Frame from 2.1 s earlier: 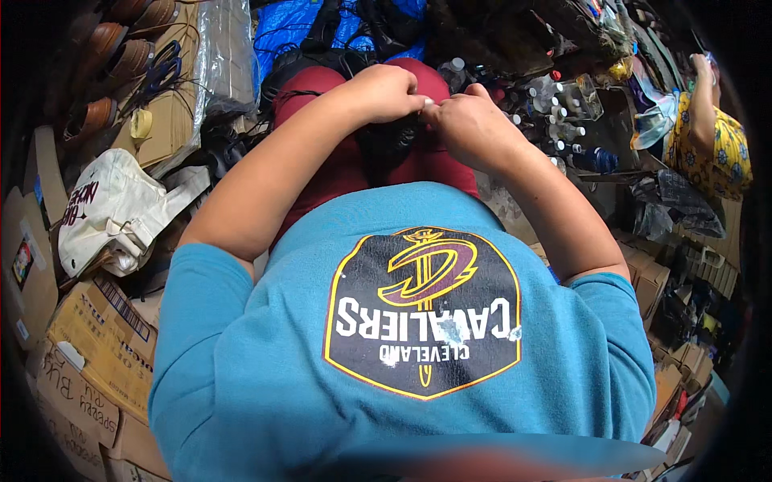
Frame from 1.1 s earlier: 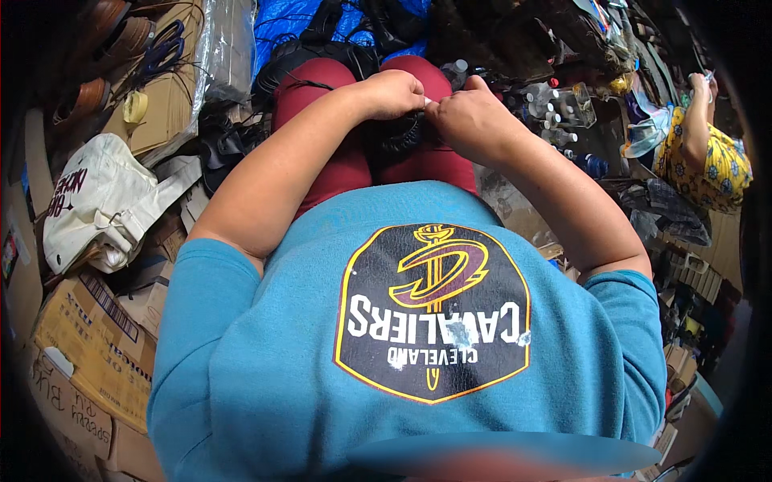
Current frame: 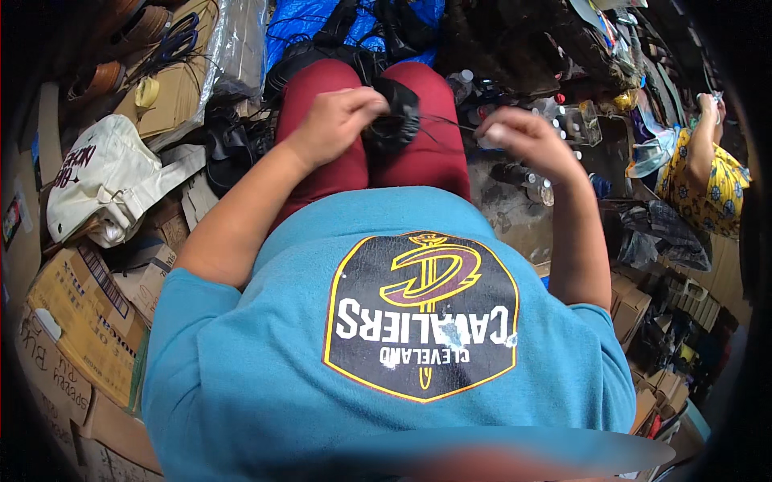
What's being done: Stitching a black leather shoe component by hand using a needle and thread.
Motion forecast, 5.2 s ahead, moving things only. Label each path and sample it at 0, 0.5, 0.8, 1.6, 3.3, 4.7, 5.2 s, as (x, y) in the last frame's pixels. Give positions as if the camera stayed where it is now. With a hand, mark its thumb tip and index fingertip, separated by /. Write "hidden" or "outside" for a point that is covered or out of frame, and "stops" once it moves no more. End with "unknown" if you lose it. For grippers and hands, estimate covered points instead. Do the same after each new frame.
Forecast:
black leather shoe upper: (392, 116) (391, 115) (403, 117) (398, 113) (397, 132) (393, 116) (393, 114)
black stitching thread: (442, 122) (433, 118) (438, 111) (439, 120) hidden (318, 83) (365, 152)
metal sewing needle: hidden hidden (452, 103) hidden (424, 129) hidden hidden
right hand: (513, 126)/(499, 131) (578, 209)/(581, 205) (467, 111)/(457, 110) (454, 122)/(453, 121) (442, 139)/(431, 131) (527, 181)/(541, 191) (507, 108)/(503, 80)

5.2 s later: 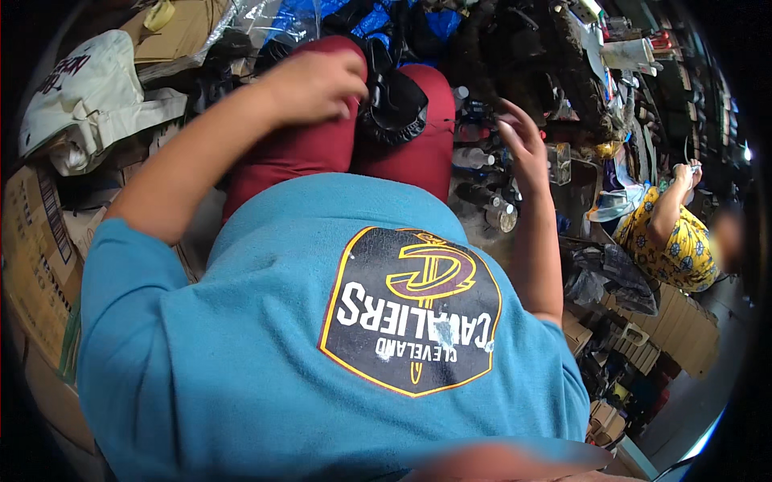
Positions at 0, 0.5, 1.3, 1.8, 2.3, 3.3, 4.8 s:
black leather shoe upper: (393, 106) (389, 95) (406, 113) (396, 124) (391, 125) (392, 126) (399, 117)
metal sewing needle: hidden hidden hidden (430, 133) (423, 133) (420, 132) (414, 133)
left hand: (341, 111)/(356, 95) (362, 122)/(368, 118) (379, 158)/(390, 143) (409, 113)/(420, 107) (413, 119)/(421, 119) (403, 124)/(415, 123) (373, 118)/(391, 119)
right hand: (501, 129)/(503, 104) (403, 133)/(417, 136) (425, 143)/(438, 149) (448, 156)/(442, 140) (444, 150)/(436, 136) (437, 142)/(425, 133) (439, 148)/(421, 136)

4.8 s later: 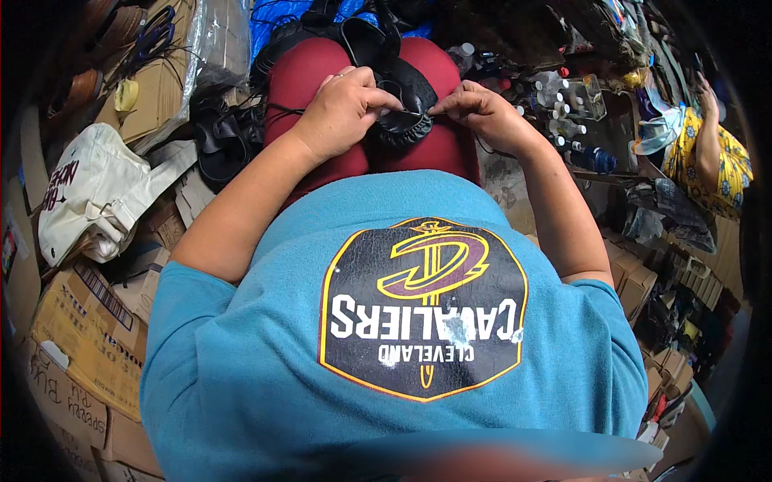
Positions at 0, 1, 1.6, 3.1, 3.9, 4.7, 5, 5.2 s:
black stitching thread: (285, 112) (285, 112) (285, 112) (285, 112) (285, 112) (442, 135) (455, 141) (458, 149)
metal sewing needle: (426, 112) (426, 111) (427, 111) (424, 115) (419, 113) (448, 115) (456, 128) (470, 142)
left hand: (377, 111)/(396, 106) (391, 108)/(408, 107) (372, 106)/(403, 104) (394, 127)/(403, 117) (387, 120)/(392, 109) (393, 113)/(394, 109) (404, 117)/(403, 112) (410, 120)/(401, 114)
right hand: (457, 121)/(434, 113) (449, 124)/(433, 112) (455, 128)/(434, 114) (445, 131)/(430, 117) (433, 125)/(424, 113) (455, 136)/(459, 130) (464, 149)/(468, 137) (466, 154)/(472, 149)

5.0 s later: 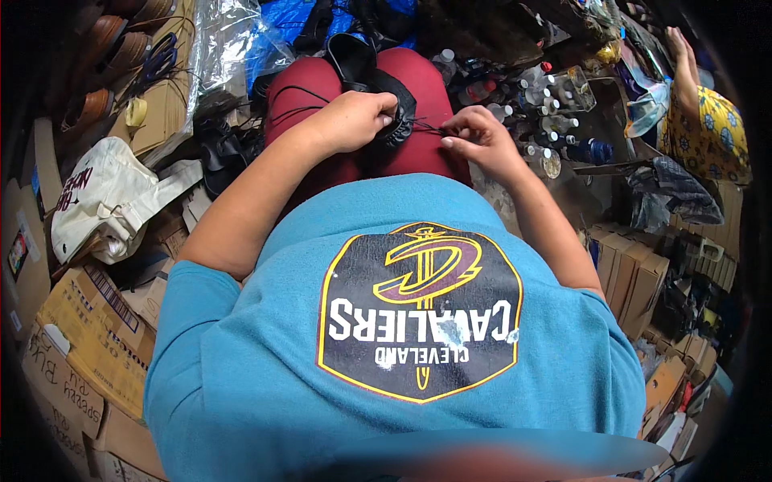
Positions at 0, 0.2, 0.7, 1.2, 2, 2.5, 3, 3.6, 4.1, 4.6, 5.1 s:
black leather shoe upper: (396, 106) (392, 108) (398, 105) (389, 111) (386, 126) (385, 118) (373, 107) (376, 106) (383, 118) stops
black stitching thread: (429, 129) (429, 132) (284, 93) (284, 93) (284, 93) (432, 119) (403, 127) (414, 127) (386, 116) (378, 118) (377, 120)
metal sewing needle: (438, 125) (452, 136) hidden hidden hidden hidden hidden hidden (417, 110) stops
left hand: (387, 119)/(386, 115) (392, 120)/(384, 117) (399, 113)/(389, 113) (364, 121)/(369, 120) (420, 104)/(407, 96) (412, 89)/(408, 96) (340, 134)/(323, 129) (322, 99)/(331, 84) (395, 112)/(399, 106) (401, 116)/(405, 111) (403, 115)/(408, 110)
right hand: (448, 144)/(451, 132) (450, 148)/(455, 143) (434, 120)/(432, 118) (439, 121)/(434, 118) (437, 121)/(425, 117) (507, 151)/(502, 145) (450, 126)/(442, 132) (514, 145)/(503, 129) (434, 115)/(427, 107) (434, 112)/(427, 105) (434, 122)/(427, 115)

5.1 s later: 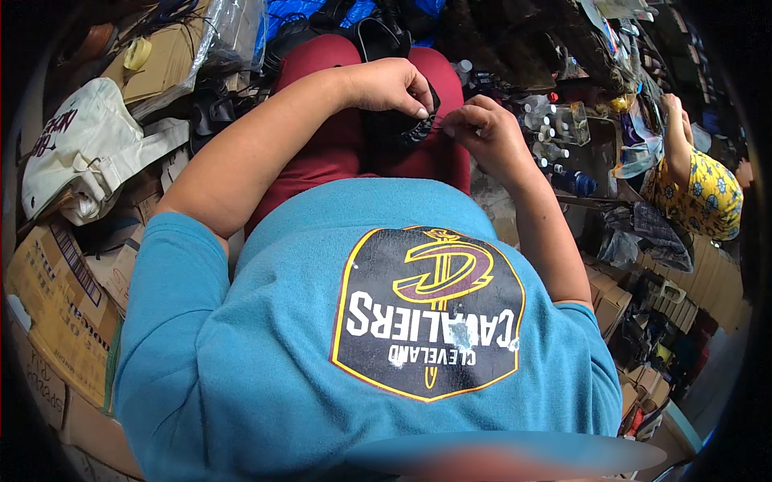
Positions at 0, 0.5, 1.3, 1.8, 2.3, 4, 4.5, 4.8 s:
black leather shoe upper: (401, 119) (400, 120) (397, 124) (394, 121) (405, 111) (401, 104) stops
black stitching thread: (437, 127) (436, 127) hidden hidden (445, 134) (439, 131) (441, 132) (449, 143)
left hand: (422, 118)/(425, 113) (422, 119)/(426, 114) (409, 122)/(424, 122) (404, 112)/(415, 108) (398, 121)/(407, 114) (378, 117)/(351, 112) (363, 129)/(342, 125) (367, 127)/(342, 123)
right hand: (451, 131)/(446, 123) (451, 132)/(446, 122) (443, 131)/(439, 127) (423, 133)/(428, 127) (431, 133)/(437, 123) (442, 141)/(460, 147) (475, 126)/(458, 125) (428, 114)/(435, 116)

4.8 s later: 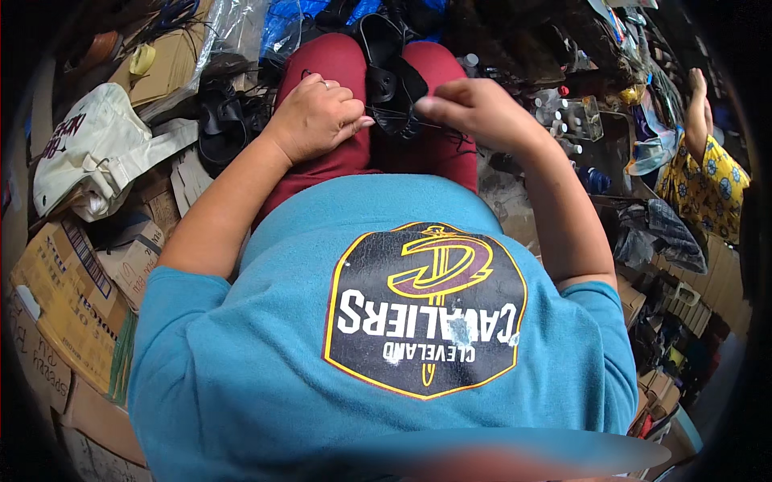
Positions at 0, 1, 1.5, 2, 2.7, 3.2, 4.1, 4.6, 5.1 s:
black stitching thread: (450, 136) (443, 120) (432, 92) (439, 114) (440, 111) (469, 151) hidden hidden (449, 100)
metal sewing needle: hidden hidden hidden hidden hidden (436, 95) (428, 110) (428, 106) hidden
left hand: (367, 122)/(342, 119) (317, 52)/(345, 50) (61, 144)/(60, 136) (371, 125)/(375, 113) (183, 110)/(179, 131) (408, 101)/(419, 91) (411, 107)/(421, 104) (401, 110)/(419, 107) (391, 107)/(388, 87)
right hand: (427, 108)/(437, 110) (585, 77)/(568, 56) (599, 199)/(604, 203) (457, 148)/(451, 129) (483, 120)/(490, 136) (456, 101)/(450, 95) (446, 122)/(436, 113) (451, 112)/(434, 111) (455, 113)/(453, 116)

